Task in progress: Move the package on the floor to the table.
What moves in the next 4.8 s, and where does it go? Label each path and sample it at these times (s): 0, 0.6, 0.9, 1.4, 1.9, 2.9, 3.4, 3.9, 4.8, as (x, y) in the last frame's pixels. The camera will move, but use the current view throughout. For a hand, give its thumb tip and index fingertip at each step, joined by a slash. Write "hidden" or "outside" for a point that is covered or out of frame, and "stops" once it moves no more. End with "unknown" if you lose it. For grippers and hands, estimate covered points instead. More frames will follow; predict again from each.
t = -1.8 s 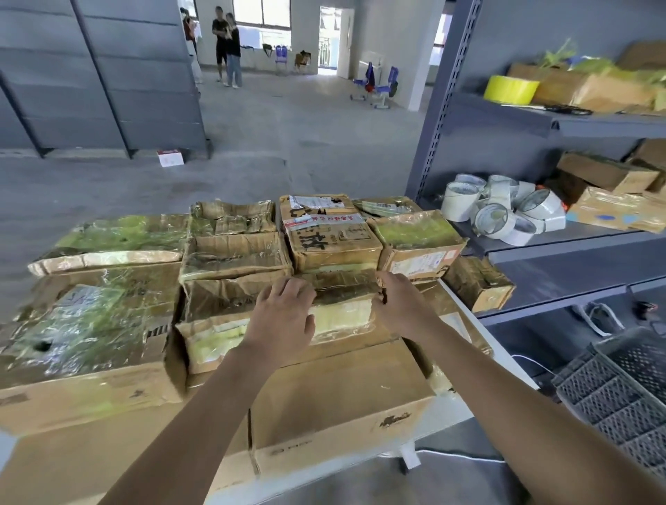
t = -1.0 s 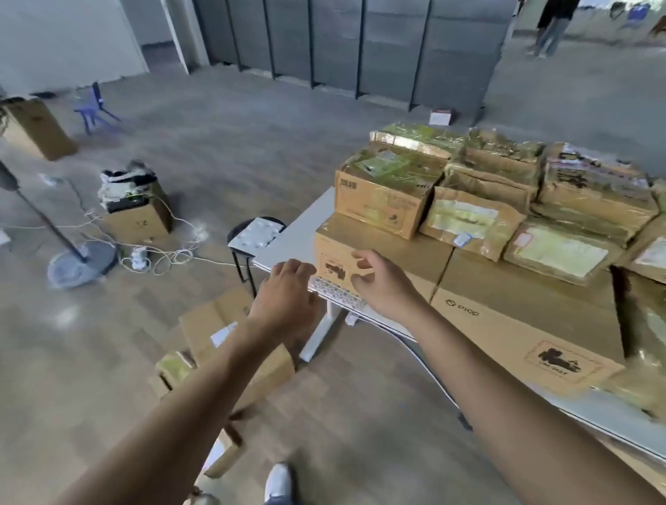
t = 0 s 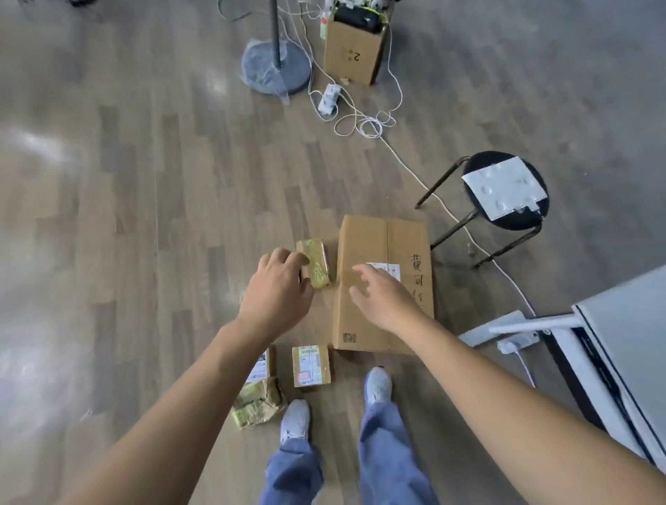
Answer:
flat box with yellow-green tape and barcode label: (314, 262) (314, 262) (312, 266) (309, 272) (349, 261) hidden hidden hidden hidden
left hand: (305, 276)/(306, 258) (306, 297)/(304, 287) (309, 297)/(303, 288) (306, 291)/(298, 291) (338, 276)/(316, 271) unknown
right hand: (352, 283)/(353, 264) (321, 280)/(329, 273) (314, 276)/(329, 272) (309, 284)/(319, 289) (352, 284)/(360, 291) unknown

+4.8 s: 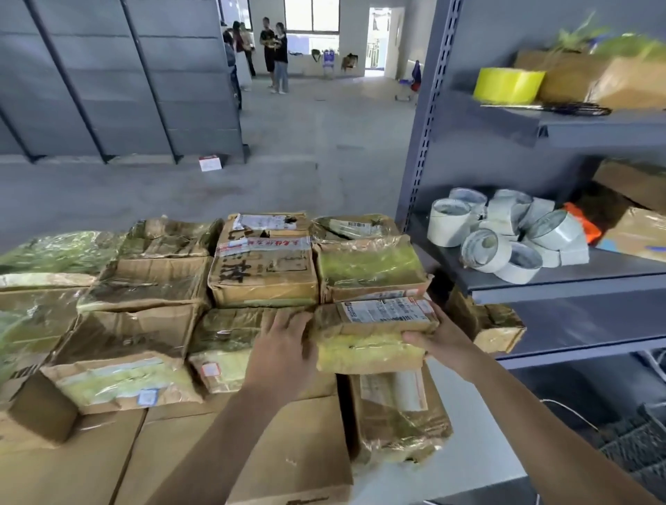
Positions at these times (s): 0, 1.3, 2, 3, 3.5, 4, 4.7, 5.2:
left hand: (309, 340)/(306, 319) (322, 345)/(321, 321) (296, 367)/(304, 341) unknown
right hand: (403, 339)/(409, 303) (407, 352)/(412, 318) (392, 362)/(413, 337) outside unknown

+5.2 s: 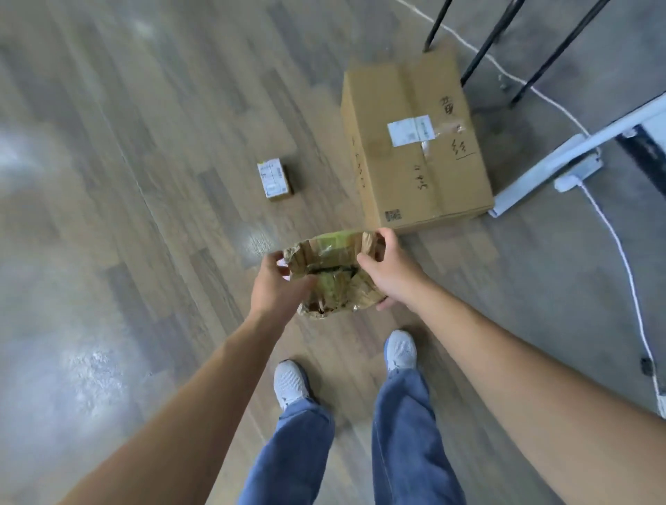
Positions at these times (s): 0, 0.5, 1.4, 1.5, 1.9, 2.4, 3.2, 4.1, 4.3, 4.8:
crumpled taped cardboard package: (335, 273) outside hidden hidden hidden hidden hidden hidden hidden hidden
left hand: (314, 276)/(291, 253) outside unknown
right hand: (360, 253)/(373, 229) outside unknown

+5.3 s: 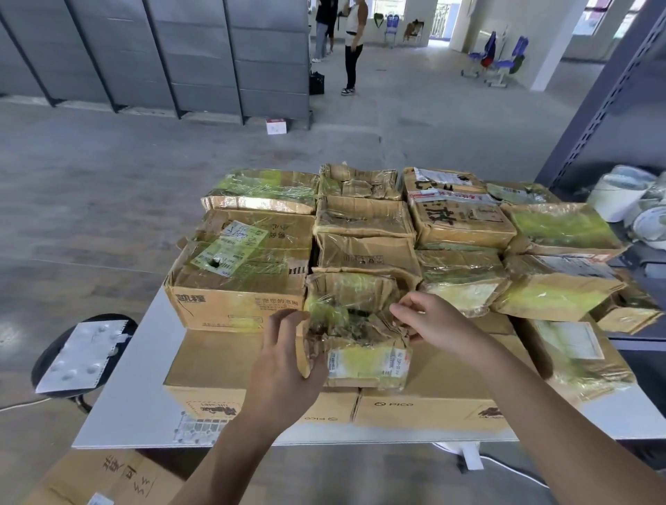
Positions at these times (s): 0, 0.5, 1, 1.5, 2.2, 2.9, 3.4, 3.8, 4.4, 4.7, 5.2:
small brown box with 6131 sticker: hidden hidden hidden outside outside outside outside outside outside outside (350, 407)
left hand: (324, 355)/(312, 317) (316, 351)/(309, 310) (256, 381)/(252, 337) outside outside outside outside outside outside outside (306, 494)/(272, 390)
right hand: (390, 306)/(394, 317) (394, 302)/(394, 306) (339, 320)/(341, 313) (153, 493)/(155, 467) outside outside outside outside outside outside (433, 456)/(429, 359)

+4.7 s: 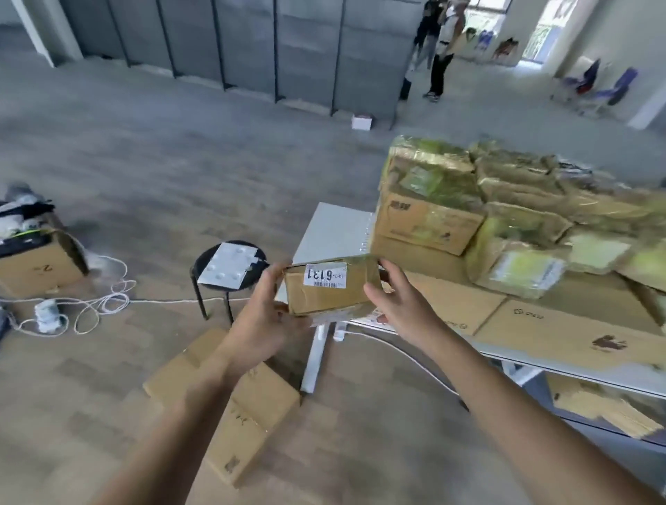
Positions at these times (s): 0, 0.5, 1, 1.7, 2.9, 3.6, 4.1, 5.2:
flat box with yellow-green tape and barcode label: (647, 260) (647, 260) (647, 260) (647, 260) outside outside outside outside
small brown box with 6131 sticker: (331, 288) (581, 245) outside (622, 265) outside outside outside outside
left hand: (310, 323)/(299, 265) (571, 265)/(571, 204) (650, 264)/(641, 221) (638, 258)/(637, 224) outside/(653, 237) outside outside outside
right hand: (363, 282)/(366, 256) (659, 249)/(637, 224) outside (640, 274)/(634, 231) outside outside outside outside

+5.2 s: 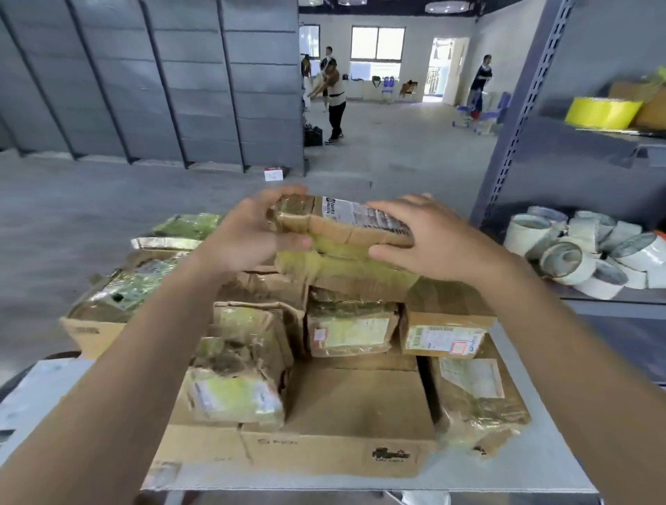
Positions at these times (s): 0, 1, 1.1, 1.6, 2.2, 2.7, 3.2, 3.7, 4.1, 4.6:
flat box with yellow-green tape and barcode label: (343, 245) (119, 360) (129, 363) (154, 367) (166, 364) (159, 365) (147, 360) (141, 349) (141, 349) hidden
crumpled taped cardboard package: (239, 364) (239, 364) (239, 364) (239, 364) (229, 363) (226, 364) (185, 373) (153, 417) hidden hidden
left hand: (313, 241)/(311, 190) (19, 375)/(49, 319) (42, 378)/(66, 326) (63, 370)/(75, 336) (88, 390)/(91, 352) (115, 384)/(115, 348) (115, 389)/(119, 351) outside unknown
right hand: (366, 246)/(363, 195) (73, 364)/(85, 317) (94, 369)/(104, 323) (136, 389)/(145, 346) (213, 330)/(239, 327) (217, 328)/(245, 326) (175, 334)/(203, 321) outside outside unknown

